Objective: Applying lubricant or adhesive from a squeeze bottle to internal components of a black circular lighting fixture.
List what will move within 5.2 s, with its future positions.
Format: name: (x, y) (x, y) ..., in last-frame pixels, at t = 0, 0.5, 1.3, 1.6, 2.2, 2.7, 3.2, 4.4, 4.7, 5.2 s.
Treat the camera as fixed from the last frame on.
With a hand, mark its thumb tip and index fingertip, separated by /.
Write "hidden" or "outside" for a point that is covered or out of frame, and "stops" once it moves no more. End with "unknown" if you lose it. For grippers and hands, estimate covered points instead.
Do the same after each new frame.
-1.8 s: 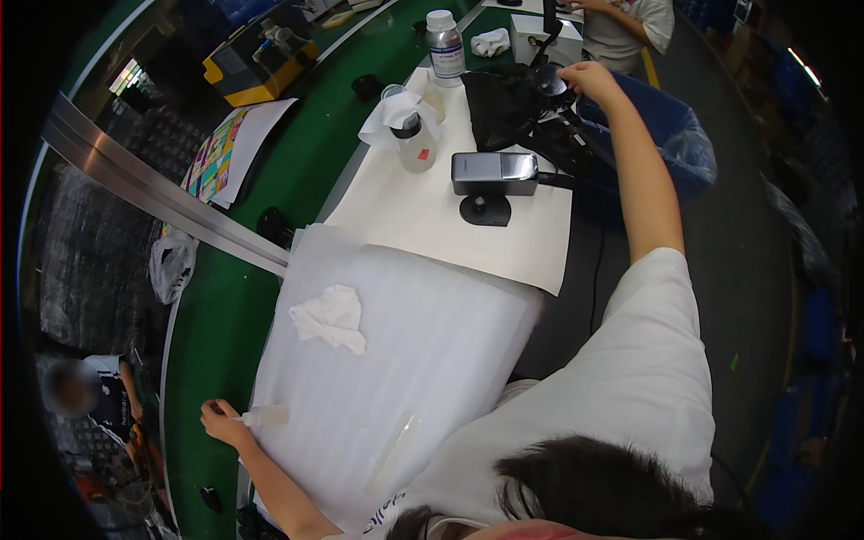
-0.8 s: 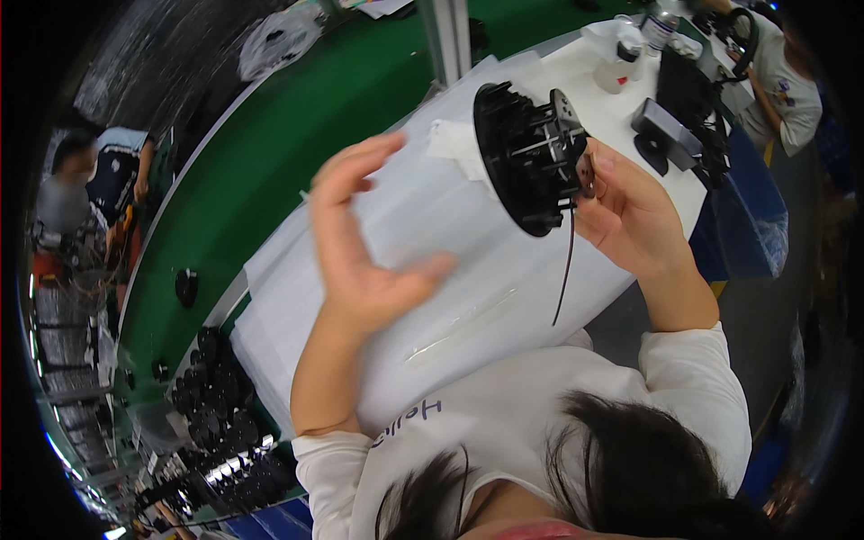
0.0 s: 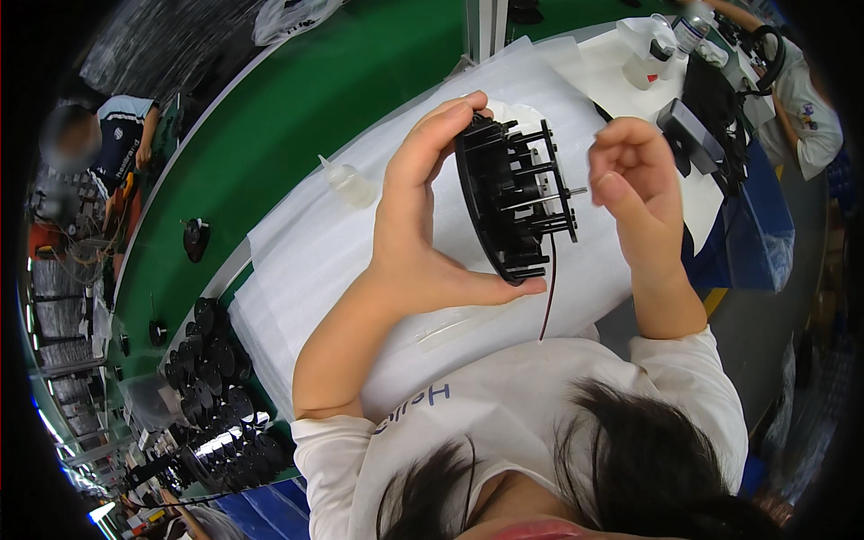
black circular lighting fixture with wire: (513, 197) (518, 207) (525, 216) (523, 216) (522, 217) (522, 220) (515, 223) (530, 212) (538, 185) (537, 174)
small black round module with wire: (196, 239) (196, 239) (196, 239) (196, 239) (196, 239) (196, 239) (196, 239) (196, 239) (196, 239) (317, 115)
left hand: (536, 285)/(464, 102) (535, 280)/(483, 122) (537, 293)/(492, 138) stops
right hand: (598, 182)/(590, 145) (575, 221)/(592, 194) (582, 235)/(598, 211) (581, 235)/(599, 210) (585, 239)/(604, 214) (583, 243)/(599, 221) (578, 244)/(594, 223) (553, 281)/(555, 146) (554, 222)/(550, 136) (539, 190)/(546, 132)

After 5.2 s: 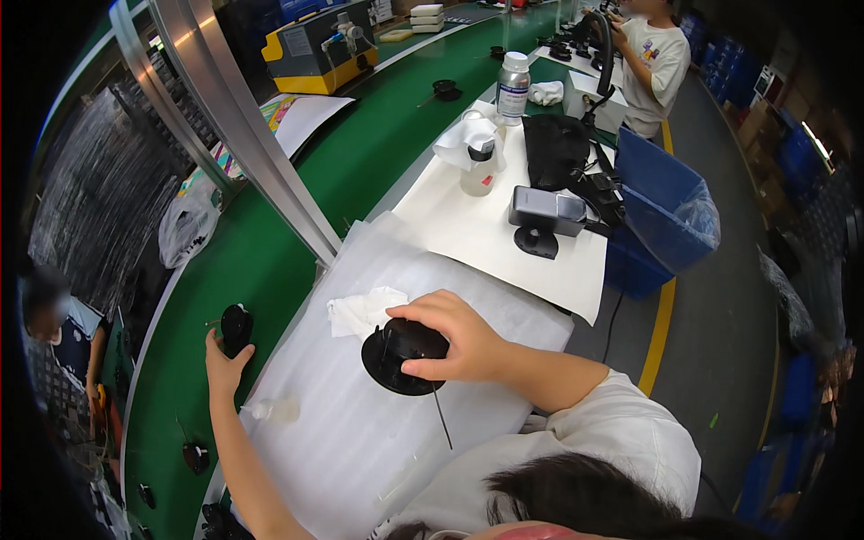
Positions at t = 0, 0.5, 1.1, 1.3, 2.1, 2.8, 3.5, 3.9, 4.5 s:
black circular lighting fixture with wire: (404, 355) (404, 360) (428, 352) (418, 356) (410, 355) (411, 345) (422, 335) (420, 340) (418, 341)
small black round module with wire: (236, 329) (240, 321) (231, 420) (228, 436) (228, 437) (226, 409) (217, 382) (214, 384) (223, 364)
small black round module with wire: (194, 456) (194, 456) (195, 431) (203, 426) (213, 406) (215, 379) (205, 362) (202, 368) (209, 347)
left hand: (246, 348)/(212, 328) (253, 338)/(221, 319) (251, 433)/(214, 427) (247, 446)/(212, 439) (240, 455)/(212, 441) (239, 423)/(211, 403) (229, 394)/(200, 383) (226, 392)/(201, 389) (237, 377)/(210, 369)
right hand: (411, 367)/(398, 313) (413, 376)/(395, 320) (435, 365)/(418, 307) (429, 368)/(412, 313) (419, 367)/(400, 313) (423, 348)/(406, 306) (447, 345)/(424, 285) (442, 352)/(418, 294) (439, 355)/(418, 293)

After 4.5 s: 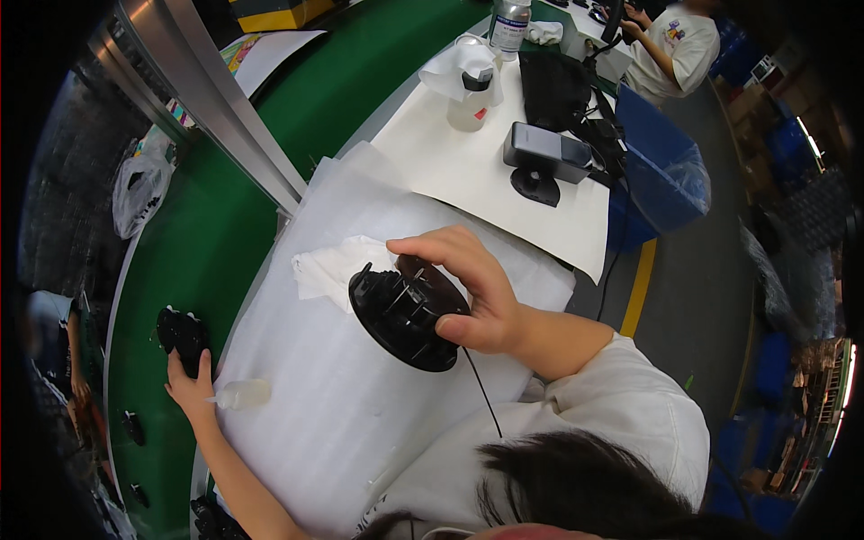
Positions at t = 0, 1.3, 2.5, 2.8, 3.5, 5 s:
black circular lighting fixture with wire: (408, 313) (468, 274) (418, 296) (443, 267) (451, 269) (434, 306)
small black round module with wire: (171, 328) (151, 351) (151, 335) (150, 333) (152, 333) (156, 302)
small black round module with wire: (132, 427) (132, 427) (137, 378) (138, 368) (141, 353) hidden
right hand: (434, 330)/(405, 252) (509, 294)/(453, 212) (449, 306)/(413, 234) (493, 223)/(434, 229) (465, 221)/(439, 234) (611, 160)/(620, 135)

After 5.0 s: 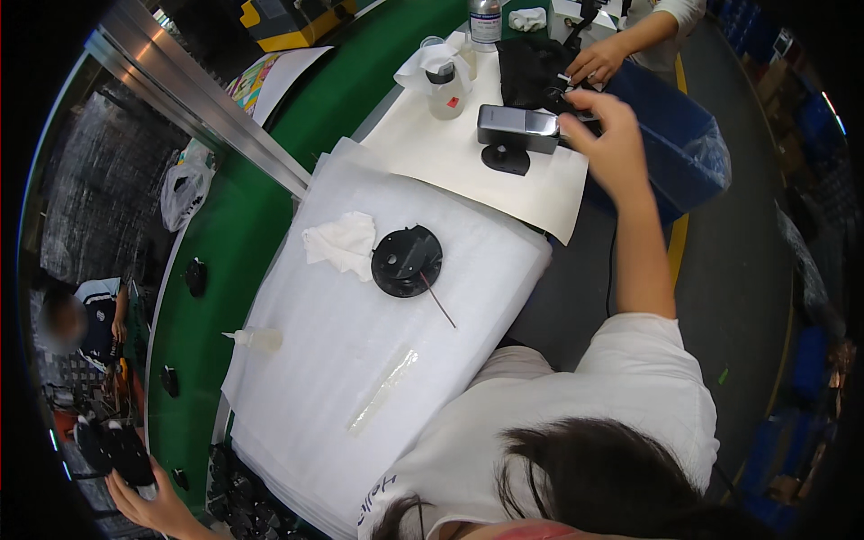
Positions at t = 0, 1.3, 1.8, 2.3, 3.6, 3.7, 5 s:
small black round module with wire: (130, 456) hidden hidden hidden outside outside outside
small black round module with wire: (93, 444) hidden hidden hidden outside outside outside
small black round module with wire: (169, 381) (169, 381) (169, 381) (169, 381) (169, 381) (169, 381) (202, 427)
tiny white plastic piece: hidden (563, 94) (562, 92) (563, 98) (371, 225) (371, 225) hidden
left hand: (137, 464)/(111, 468) (199, 492)/(173, 518) unknown
right hand: (554, 123)/(563, 98) (565, 92)/(568, 90) (576, 96)/(571, 90) (570, 101)/(578, 95) (285, 219)/(285, 202) (262, 220)/(262, 204) (205, 391)/(185, 424)

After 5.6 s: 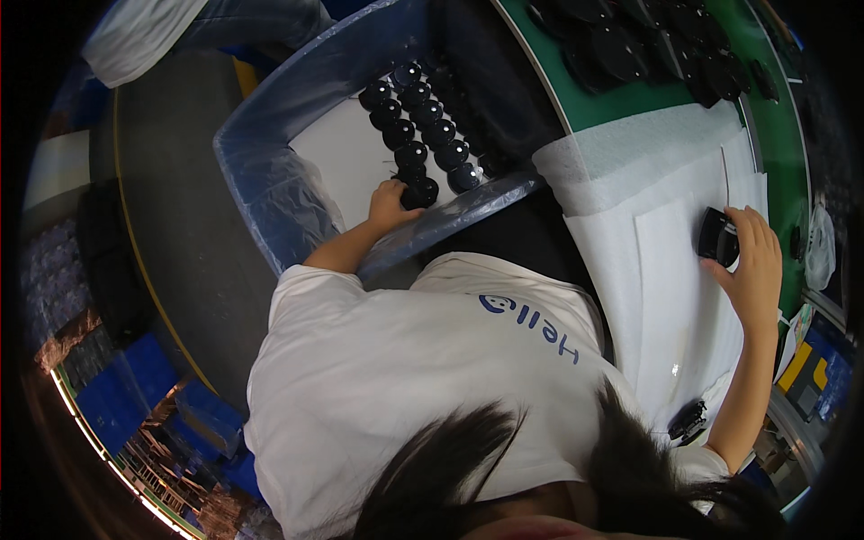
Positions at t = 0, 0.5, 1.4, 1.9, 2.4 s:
small black round module with wire: (406, 180) (424, 177) (421, 199) (355, 147) (352, 124)
left hand: (421, 214)/(405, 187) (436, 214)/(421, 189) (424, 212)/(419, 203) (366, 161)/(347, 154) (359, 137)/(342, 128)
right hand: (721, 264)/(735, 213) (713, 268)/(723, 204) (717, 274)/(723, 203) (722, 290)/(735, 209) (721, 336)/(754, 274)

